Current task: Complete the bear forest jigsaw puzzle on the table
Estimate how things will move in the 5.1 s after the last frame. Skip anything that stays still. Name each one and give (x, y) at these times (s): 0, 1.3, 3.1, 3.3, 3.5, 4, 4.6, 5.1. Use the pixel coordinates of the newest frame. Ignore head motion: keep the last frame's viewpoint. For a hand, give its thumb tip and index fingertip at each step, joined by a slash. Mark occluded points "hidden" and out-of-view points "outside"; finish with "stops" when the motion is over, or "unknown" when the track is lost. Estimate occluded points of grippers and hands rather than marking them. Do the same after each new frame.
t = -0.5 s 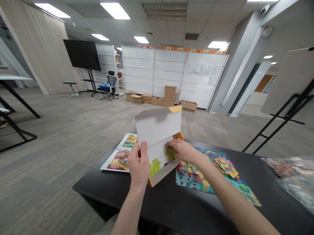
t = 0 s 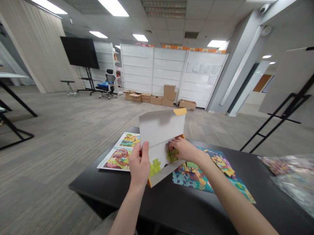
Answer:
yellow cardboard puzzle box: (163, 150) (161, 150) (173, 150) (196, 155) (261, 150) (304, 191) (300, 188) (300, 188)
handful of green-backed puzzle pieces: (173, 154) (157, 162) hidden hidden hidden hidden hidden hidden
left hand: (147, 143)/(143, 157) (145, 143)/(143, 156) (156, 144)/(156, 147) (164, 146)/(166, 145) (172, 148)/(176, 148) (171, 148)/(174, 149) (177, 157)/(178, 157) (185, 179)/(182, 162)
right hand: (176, 155)/(171, 151) (162, 161)/(158, 160) (218, 170)/(211, 172) (250, 182)/(239, 184) outside/(313, 201) outside (307, 224)/(311, 219) (300, 200)/(301, 199)

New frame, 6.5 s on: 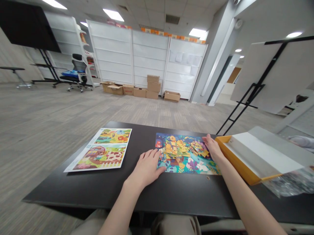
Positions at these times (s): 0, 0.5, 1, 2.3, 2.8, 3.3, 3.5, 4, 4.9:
bear forest puzzle board: (185, 155) (177, 158) stops
bunch of yellow-orange puzzle pieces: (199, 149) (199, 149) (189, 150) (187, 150) (189, 150) (200, 152) (202, 153) (208, 156) (208, 157)
stack of multicolored puzzle pieces: (171, 151) (171, 151) (166, 153) (164, 154) (163, 153) (162, 154) stops
left hand: (164, 165)/(162, 153) (156, 165)/(153, 151) (171, 164)/(169, 143) (166, 162)/(168, 149) (163, 161)/(165, 149) (163, 162)/(165, 150) (162, 163)/(165, 150) (163, 162)/(165, 148) (161, 161)/(164, 147)
right hand: (207, 135)/(201, 139) (192, 141)/(192, 142) (184, 152)/(182, 146) (182, 147)/(182, 144) (186, 154)/(183, 149) (196, 154)/(193, 150) (197, 155)/(195, 150) (203, 156)/(201, 151) (199, 146)/(195, 142)

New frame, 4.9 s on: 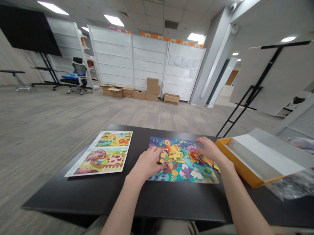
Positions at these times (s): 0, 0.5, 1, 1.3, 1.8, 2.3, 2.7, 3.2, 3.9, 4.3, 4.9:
bunch of yellow-orange puzzle pieces: (210, 160) (217, 162) stops
stack of multicolored puzzle pieces: (163, 157) (165, 158) (150, 148) (147, 148) (144, 146) (138, 147) (139, 150) (134, 150) (138, 165) (143, 161) (142, 156)
left hand: (163, 164)/(165, 150) (166, 164)/(167, 152) (152, 152)/(150, 143) (149, 151)/(147, 143) (147, 149)/(145, 141) (140, 150)/(137, 142) (141, 155)/(138, 145) (136, 152)/(132, 143) (140, 174)/(141, 159) (146, 169)/(146, 157) (147, 164)/(146, 152)
right hand: (201, 148)/(197, 145) (176, 152)/(173, 148) (174, 156)/(172, 150) stops

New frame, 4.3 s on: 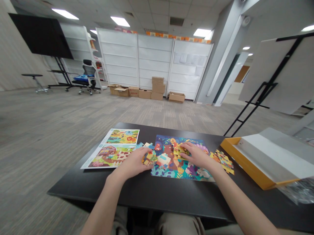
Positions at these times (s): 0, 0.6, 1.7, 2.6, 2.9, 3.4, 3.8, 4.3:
stack of multicolored puzzle pieces: (150, 158) (149, 153) (141, 150) (141, 156) (140, 157) (133, 163) (139, 170) (141, 169)
left hand: (152, 165)/(152, 154) (154, 161)/(152, 149) (146, 157)/(145, 146) (143, 163)/(142, 153) (144, 162)/(141, 153) (137, 172)/(137, 159) (139, 183)/(142, 166) (146, 180)/(147, 163)

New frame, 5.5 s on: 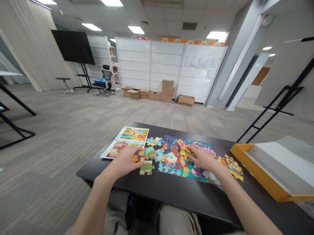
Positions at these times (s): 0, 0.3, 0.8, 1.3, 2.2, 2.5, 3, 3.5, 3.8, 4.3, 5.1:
stack of multicolored puzzle pieces: (138, 157) (133, 162) (137, 167) (139, 164) (142, 166) (151, 171) stops
green and turquoise puzzle piece: (150, 151) (150, 151) (150, 151) (150, 151) (150, 151) (150, 151) (150, 151) (150, 148) (149, 149) (143, 144) (134, 150)
left hand: (143, 162)/(142, 153) (137, 169)/(137, 159) (141, 175)/(141, 164) (144, 171)/(143, 161) (146, 175)/(145, 162) (155, 181)/(154, 165) (150, 158)/(150, 149) (152, 155)/(150, 148) (152, 156)/(149, 149) (147, 149)/(143, 143) (137, 155)/(133, 148)

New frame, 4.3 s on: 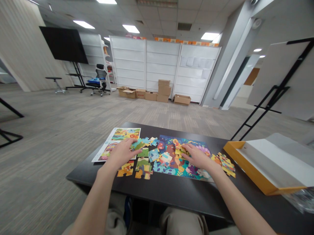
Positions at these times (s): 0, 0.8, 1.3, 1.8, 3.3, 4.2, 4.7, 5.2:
green and turquoise puzzle piece: (137, 145) (128, 151) (129, 151) (127, 157) (125, 164) stops
light blue puzzle piece: (154, 155) (154, 155) (154, 155) (154, 155) (158, 152) (153, 156) (153, 156) (162, 172)
cream and teal puzzle piece: (166, 158) (166, 158) (166, 158) (166, 158) (166, 158) (167, 156) (170, 150) (172, 147)
left hand: (141, 150)/(138, 143) (132, 156)/(127, 149) (132, 157)/(128, 151) (130, 165)/(126, 156) (160, 157)/(161, 148) (153, 160)/(155, 153) (155, 161)/(157, 154) (161, 183)/(163, 170)
right hand: (182, 154)/(180, 148) (183, 154)/(180, 148) (182, 154)/(180, 148) (183, 154)/(180, 148) (182, 154)/(180, 148) (167, 163)/(171, 159) (171, 156)/(174, 152) (174, 152)/(176, 150)

